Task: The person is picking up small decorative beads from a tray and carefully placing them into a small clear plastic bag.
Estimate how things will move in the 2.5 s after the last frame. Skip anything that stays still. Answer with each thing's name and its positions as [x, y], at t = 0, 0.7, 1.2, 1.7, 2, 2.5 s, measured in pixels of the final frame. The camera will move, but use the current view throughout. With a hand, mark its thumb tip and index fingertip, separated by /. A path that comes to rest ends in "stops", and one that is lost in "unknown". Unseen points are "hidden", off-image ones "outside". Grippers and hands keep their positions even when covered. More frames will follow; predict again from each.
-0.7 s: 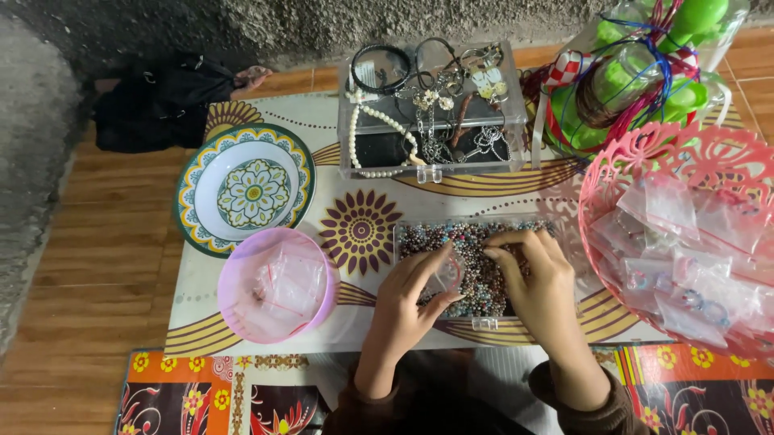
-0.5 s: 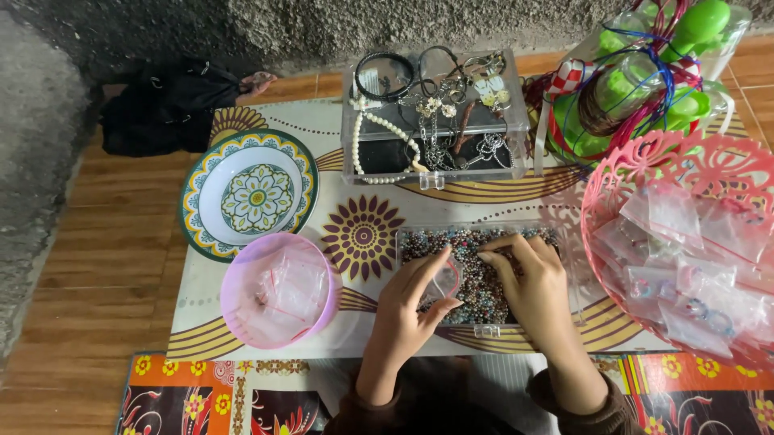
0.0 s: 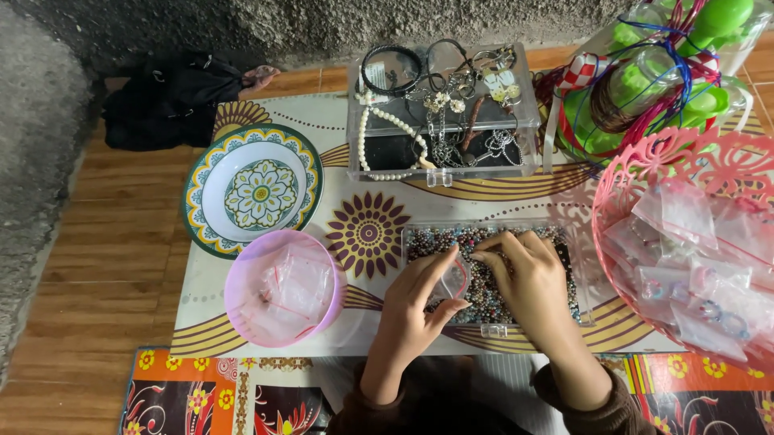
small clear plastic zip bag: [452, 278] [442, 277] [447, 258] [460, 255] [471, 258] [503, 253]
left hand: [472, 301]/[455, 248] [466, 297]/[447, 243] [469, 275]/[448, 217] [480, 270]/[459, 219] [489, 283]/[473, 224] [526, 273]/[510, 216]
right hand: [482, 255]/[484, 248] [472, 252]/[480, 248] [471, 249]/[478, 243] [513, 241]/[522, 244] [530, 238]/[542, 230] [553, 243]/[556, 241]

